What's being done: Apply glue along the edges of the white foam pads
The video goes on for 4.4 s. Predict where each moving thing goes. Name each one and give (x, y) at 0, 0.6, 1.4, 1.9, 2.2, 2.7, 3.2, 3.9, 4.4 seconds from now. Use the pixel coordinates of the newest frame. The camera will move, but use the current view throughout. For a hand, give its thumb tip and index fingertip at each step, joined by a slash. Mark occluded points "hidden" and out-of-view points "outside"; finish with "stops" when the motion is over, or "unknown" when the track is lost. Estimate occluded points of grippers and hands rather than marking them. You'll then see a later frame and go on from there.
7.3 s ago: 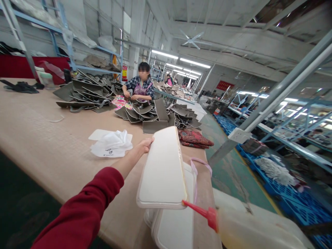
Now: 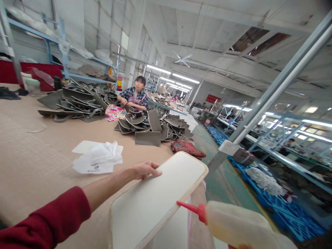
glue squeeze bottle with red nozzle: (236, 225) (232, 225) hidden hidden hidden (276, 200) (219, 204) (200, 216) (225, 192)
white foam pad: (158, 199) (161, 199) (165, 190) (164, 184) (158, 187) (160, 191) (162, 193) (173, 186) (174, 180)
left hand: (163, 176)/(167, 174) (167, 173)/(167, 172) (169, 167)/(167, 166) (168, 163)/(165, 162) (165, 163)/(162, 163) (163, 175)/(167, 171) (167, 177)/(170, 172) (172, 174)/(179, 171) (175, 170)/(183, 169)
right hand: (236, 223)/(234, 206) (220, 206)/(218, 194) unknown

